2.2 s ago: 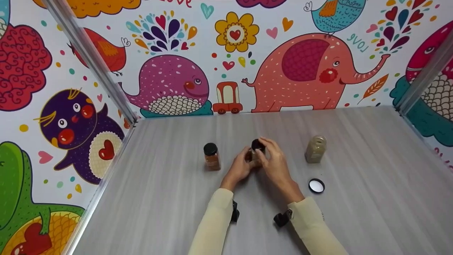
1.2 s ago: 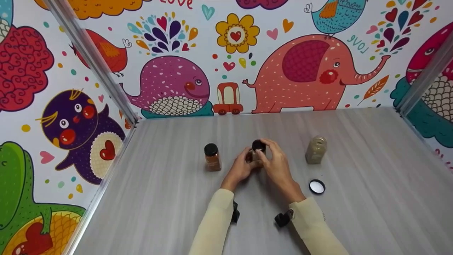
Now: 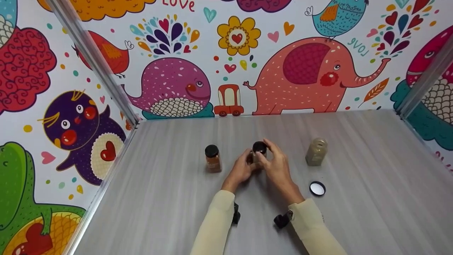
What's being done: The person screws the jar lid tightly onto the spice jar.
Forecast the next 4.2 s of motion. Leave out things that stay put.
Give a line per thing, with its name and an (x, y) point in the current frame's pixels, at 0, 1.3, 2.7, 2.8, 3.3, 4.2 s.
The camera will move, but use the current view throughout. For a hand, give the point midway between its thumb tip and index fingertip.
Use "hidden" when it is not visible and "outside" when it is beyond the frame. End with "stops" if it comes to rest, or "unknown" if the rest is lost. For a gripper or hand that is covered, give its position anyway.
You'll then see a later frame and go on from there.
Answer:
left hand: (261, 159) (256, 163) (294, 174) (297, 172) (305, 160) (317, 152)
right hand: (260, 148) (267, 153) (321, 180) (322, 181) (322, 187) (317, 193)

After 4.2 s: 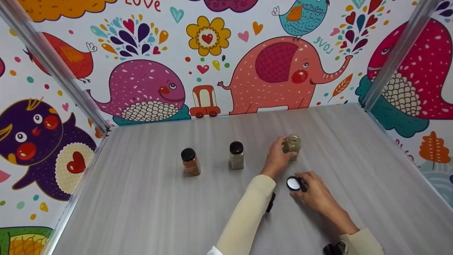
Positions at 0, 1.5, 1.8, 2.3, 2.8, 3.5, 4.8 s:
black jar lid with white liner: (294, 183) (304, 161) (305, 153) (309, 143) (306, 135) (298, 134) (293, 139)
right hand: (293, 187) (302, 163) (304, 156) (309, 145) (304, 136) (295, 136) (291, 141)

